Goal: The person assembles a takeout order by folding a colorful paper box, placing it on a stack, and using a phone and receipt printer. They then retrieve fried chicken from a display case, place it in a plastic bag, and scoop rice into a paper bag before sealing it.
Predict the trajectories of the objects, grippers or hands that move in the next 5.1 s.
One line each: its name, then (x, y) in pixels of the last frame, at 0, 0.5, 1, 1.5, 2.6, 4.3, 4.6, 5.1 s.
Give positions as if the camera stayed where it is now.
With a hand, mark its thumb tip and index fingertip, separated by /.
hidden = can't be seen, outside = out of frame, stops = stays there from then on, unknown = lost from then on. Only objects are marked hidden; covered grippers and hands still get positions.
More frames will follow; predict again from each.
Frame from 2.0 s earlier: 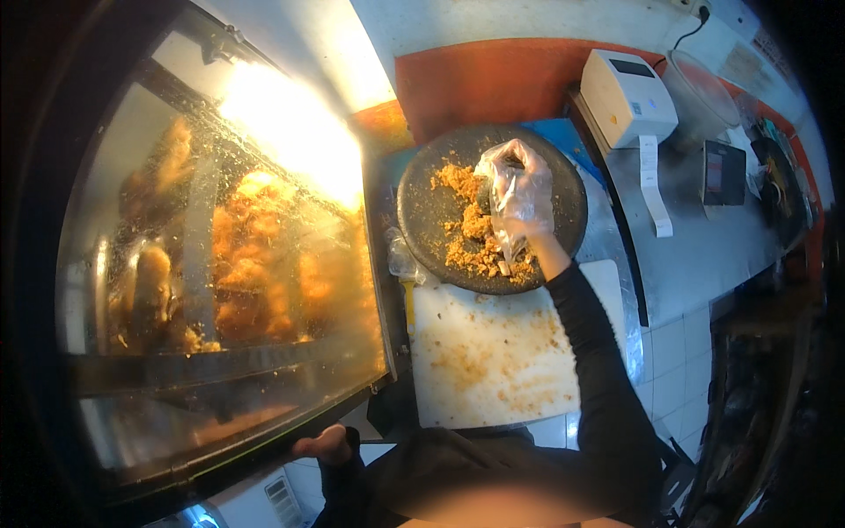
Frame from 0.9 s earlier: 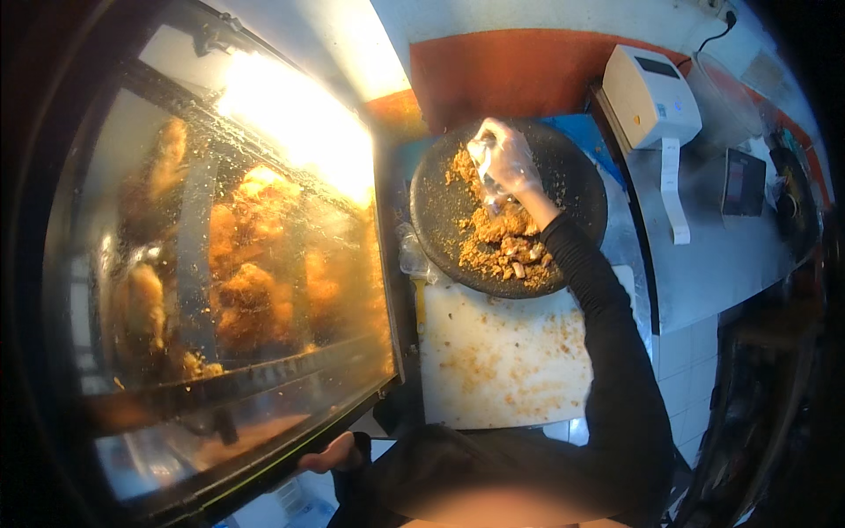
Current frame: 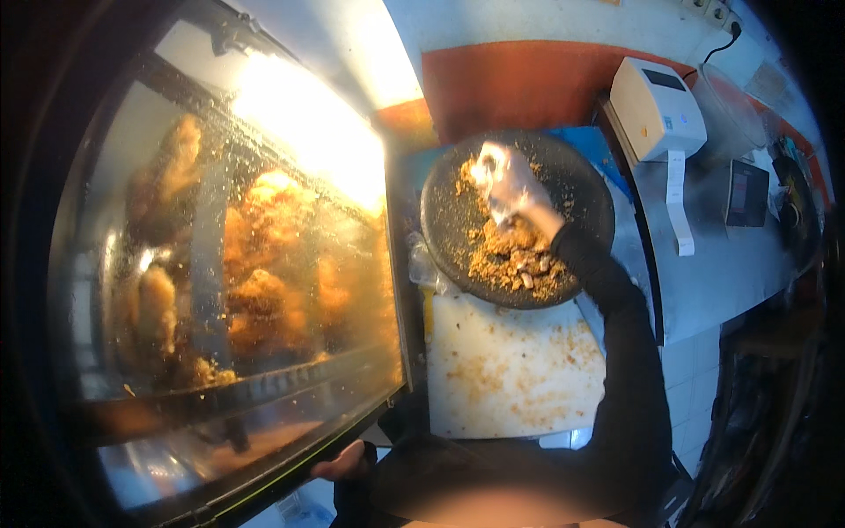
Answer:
dark stone pestle: (490, 173) (476, 155) (542, 165) (510, 196) hidden hidden hidden hidden
smashed fried chicken piece: (515, 248) (515, 248) (515, 248) (515, 248) (521, 328) (541, 250) (447, 418) (378, 406)
right hand: (477, 156)/(485, 158) (461, 126)/(466, 130) (528, 159)/(531, 162) (510, 185)/(508, 183) (528, 330)/(539, 311) (564, 221)/(540, 211) (473, 392)/(444, 385) (386, 413)/(368, 385)

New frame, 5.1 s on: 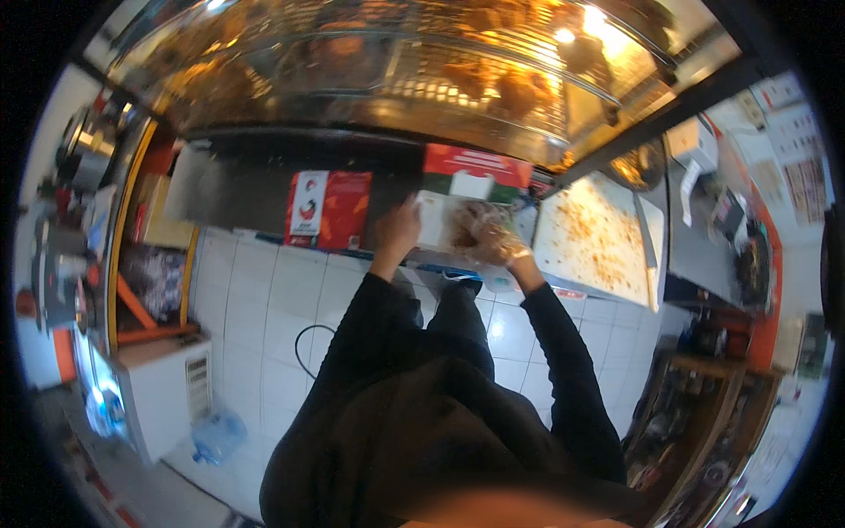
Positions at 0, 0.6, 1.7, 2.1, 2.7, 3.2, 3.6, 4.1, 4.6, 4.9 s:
smashed fried chicken piece: (643, 141) (643, 141) (643, 141) (643, 141) (643, 141) (643, 141) (643, 141) (606, 108) (611, 110) (612, 135)
red and green paper takeout box: (465, 207) (473, 190) stops
red and green paper takeout box: (327, 210) (327, 210) (327, 210) (310, 230) (386, 212) (493, 245) (514, 254) (424, 248) (443, 220) (453, 218)
left hand: (420, 207)/(414, 194) (278, 266)/(276, 257) (327, 238)/(290, 262) (323, 249)/(308, 245) (349, 185)/(320, 163) (438, 208)/(458, 171) (455, 240)/(482, 224) (368, 274)/(360, 247) (393, 227)/(371, 212) (408, 217)/(387, 195)
right hand: (463, 246)/(459, 208) (629, 168)/(629, 164) (490, 248)/(490, 241) (408, 243)/(405, 228) (428, 279)/(426, 257) (575, 245)/(566, 228) (645, 172)/(640, 153) (594, 99)/(620, 105) (606, 103)/(610, 102) (623, 132)/(615, 128)

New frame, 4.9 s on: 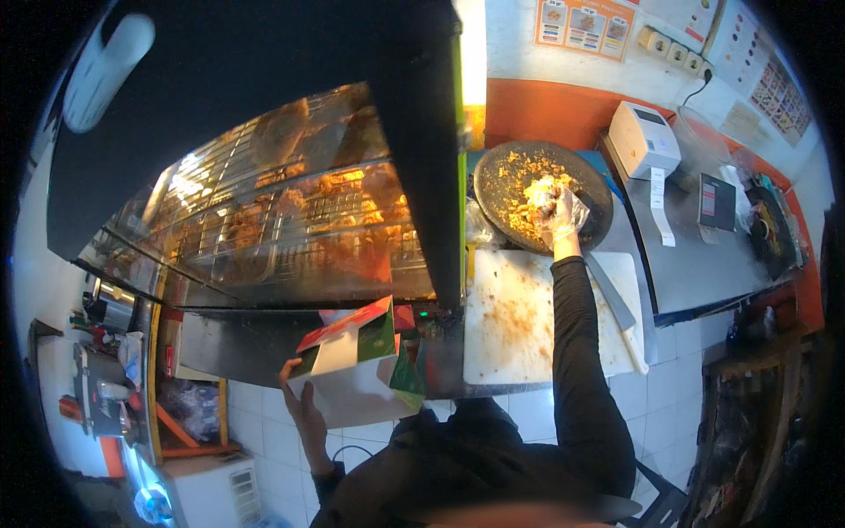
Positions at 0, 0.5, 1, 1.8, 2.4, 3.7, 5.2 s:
smashed fried chicken piece: (543, 197) (483, 370) (316, 391) (329, 365) (331, 335) hidden hidden
red and green paper takeout box: (357, 367) (354, 385) (296, 377) (315, 341) (315, 318) hidden hidden
left hand: (308, 380)/(295, 362) (305, 389)/(301, 362) (263, 397)/(251, 371) (272, 364)/(271, 349) (286, 327)/(279, 315) (176, 397)/(179, 392) (78, 292)/(78, 295)
right hand: (555, 186)/(549, 184) (475, 363)/(462, 345) (318, 407)/(294, 394) (628, 307)/(645, 295) (481, 239)/(494, 230) (177, 300)/(177, 293) (106, 317)/(105, 314)

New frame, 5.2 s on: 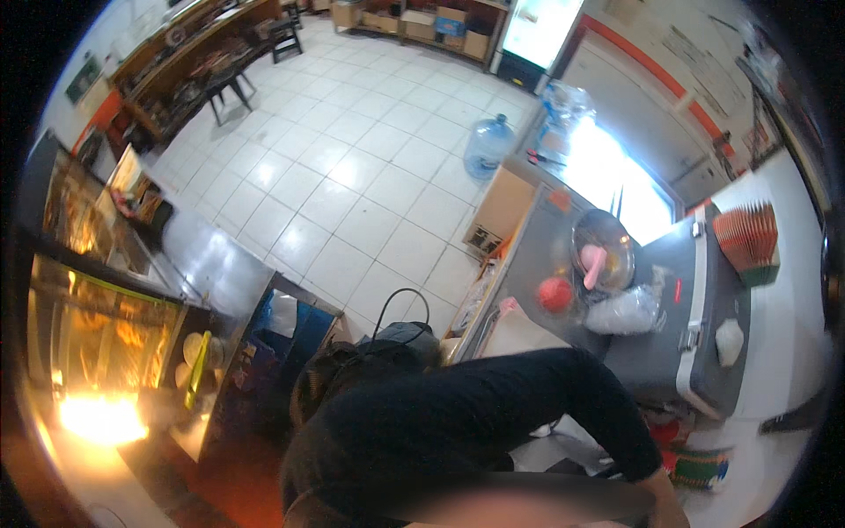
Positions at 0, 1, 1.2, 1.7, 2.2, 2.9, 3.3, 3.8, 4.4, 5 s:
blue plastic rice scoop: hidden hidden hidden outside (571, 501) (567, 489) (585, 489) (599, 489) outside (505, 367)
molded portion of white rice: hidden hidden hidden hidden hidden hidden hidden hidden outside (564, 439)
left hand: outside (490, 300)/(501, 293) (515, 313)/(534, 297) (511, 485)/(588, 465) (543, 472)/(576, 451) (517, 404)/(511, 394) (540, 463)/(568, 435) (510, 491)/(590, 467) (513, 470)/(577, 448) (476, 351)/(532, 349)

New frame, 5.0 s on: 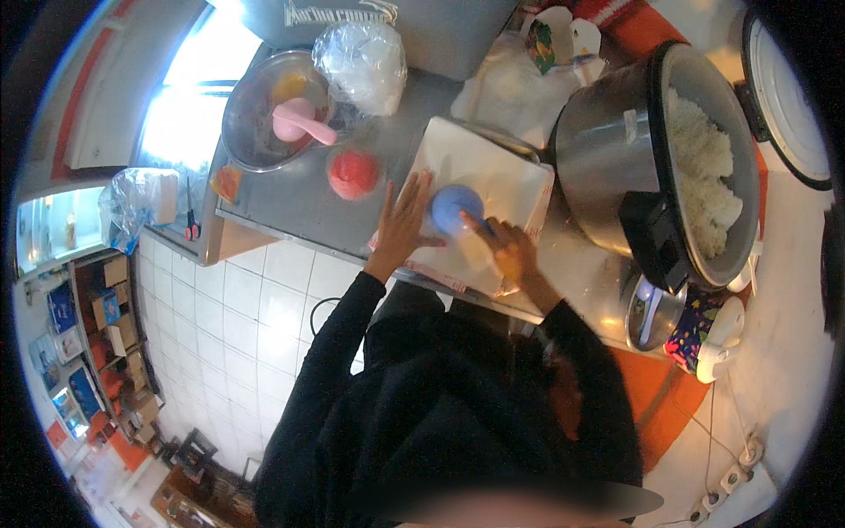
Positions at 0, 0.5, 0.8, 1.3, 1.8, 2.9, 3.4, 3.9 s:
blue plastic rice scoop: (457, 211) (686, 166) (696, 210) (699, 243) stops
molded portion of white rice: (575, 174) (463, 207) stops
left hand: (440, 249)/(429, 179) (454, 260)/(458, 234) (489, 290)/(495, 278) (485, 286)/(492, 281) (483, 289)/(484, 281) (467, 282)/(472, 281) (487, 178)/(491, 173) (483, 286)/(485, 278)
right hand: (493, 240)/(466, 214) (679, 245)/(720, 231) (717, 218)/(727, 198) (516, 288)/(517, 279) (505, 290)/(507, 283) (507, 194)/(524, 173) (504, 207)/(507, 186) (501, 205)/(508, 186)

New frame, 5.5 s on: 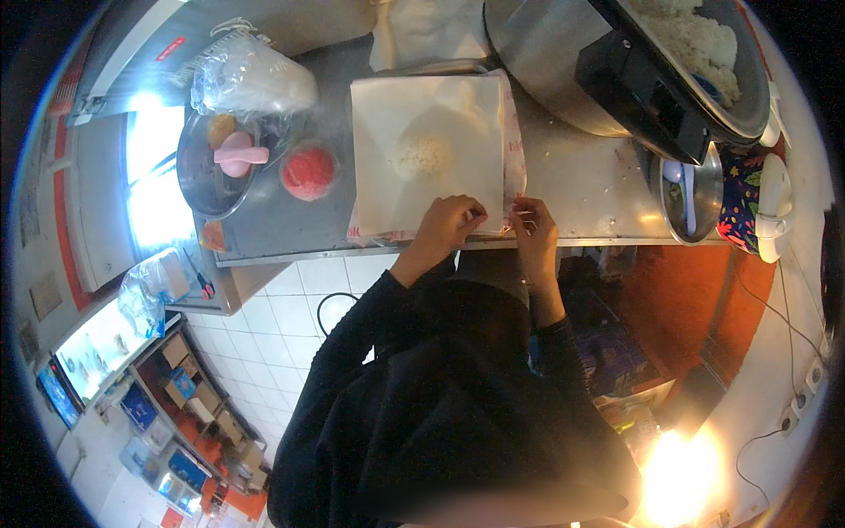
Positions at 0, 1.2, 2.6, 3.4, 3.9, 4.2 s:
left hand: (485, 220)/(483, 213) (497, 228)/(498, 216) (467, 223)/(465, 212) (444, 109)/(442, 84) (391, 134)/(402, 106) (438, 136)/(452, 111)
right hand: (507, 213)/(516, 202) (512, 216)/(520, 208) (505, 197)/(500, 198) (476, 103)/(471, 98) (488, 139)/(508, 126) (491, 206)/(498, 198)

